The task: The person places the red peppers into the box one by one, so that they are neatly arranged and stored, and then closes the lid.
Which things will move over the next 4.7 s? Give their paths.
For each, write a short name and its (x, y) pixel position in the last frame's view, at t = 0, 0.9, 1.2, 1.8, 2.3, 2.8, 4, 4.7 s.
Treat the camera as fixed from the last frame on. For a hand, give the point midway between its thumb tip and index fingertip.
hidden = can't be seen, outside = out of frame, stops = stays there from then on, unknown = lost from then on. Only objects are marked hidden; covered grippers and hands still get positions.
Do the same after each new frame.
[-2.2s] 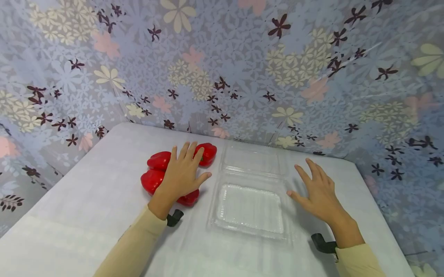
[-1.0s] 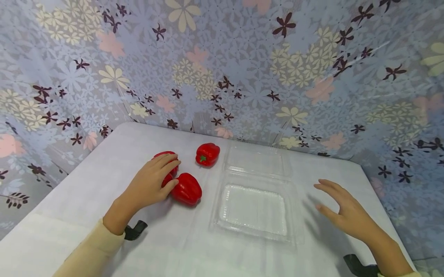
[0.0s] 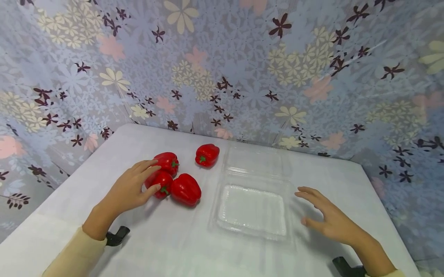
red bell pepper: (160, 185) (160, 185) (160, 182) (158, 181) (159, 182) (158, 183) (154, 174) (159, 161)
left hand: (167, 176) (165, 180) (163, 181) (166, 187) (166, 187) (168, 186) (164, 181) (169, 169)

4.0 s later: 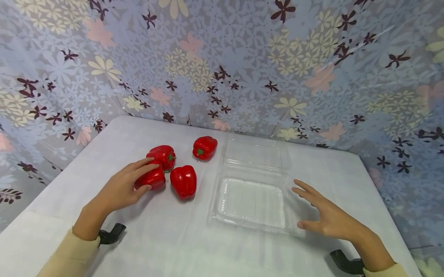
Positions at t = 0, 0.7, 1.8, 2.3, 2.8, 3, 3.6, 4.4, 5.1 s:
red bell pepper: (150, 178) (155, 166) (193, 172) (211, 177) (227, 183) (236, 185) (251, 188) (261, 191) (264, 190)
left hand: (161, 178) (165, 166) (203, 174) (222, 179) (237, 184) (246, 186) (261, 189) (270, 191) (274, 191)

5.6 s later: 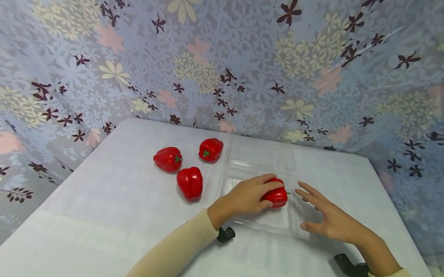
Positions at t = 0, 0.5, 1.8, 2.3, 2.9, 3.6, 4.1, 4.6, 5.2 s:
left hand: (283, 195) (279, 192) (279, 189) (252, 179) (206, 175) (202, 180) (207, 185) (203, 189) (201, 188)

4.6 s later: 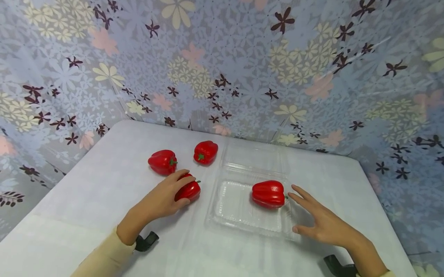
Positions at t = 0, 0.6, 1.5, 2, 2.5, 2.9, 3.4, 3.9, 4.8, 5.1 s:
red bell pepper: (186, 189) (186, 190) (186, 190) (191, 180) (200, 174) (211, 174) (227, 177) (232, 180) (235, 183) (235, 183)
left hand: (198, 191) (196, 191) (194, 191) (201, 184) (210, 177) (222, 177) (238, 180) (243, 181) (247, 185) (247, 186)

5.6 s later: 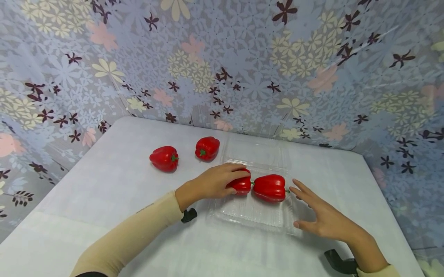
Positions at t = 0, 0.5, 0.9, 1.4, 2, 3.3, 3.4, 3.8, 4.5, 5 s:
left hand: (248, 184) (249, 184) (247, 184) (223, 156) (174, 146) (174, 157) (174, 157) (177, 157) stops

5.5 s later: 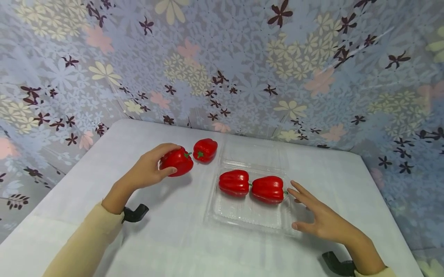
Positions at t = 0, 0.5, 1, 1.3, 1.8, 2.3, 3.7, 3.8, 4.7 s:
red bell pepper: (176, 162) (190, 169) (212, 183) (225, 191) (232, 197) (231, 203) stops
left hand: (185, 158) (198, 166) (221, 182) (233, 189) (242, 197) (242, 201) (242, 208) stops

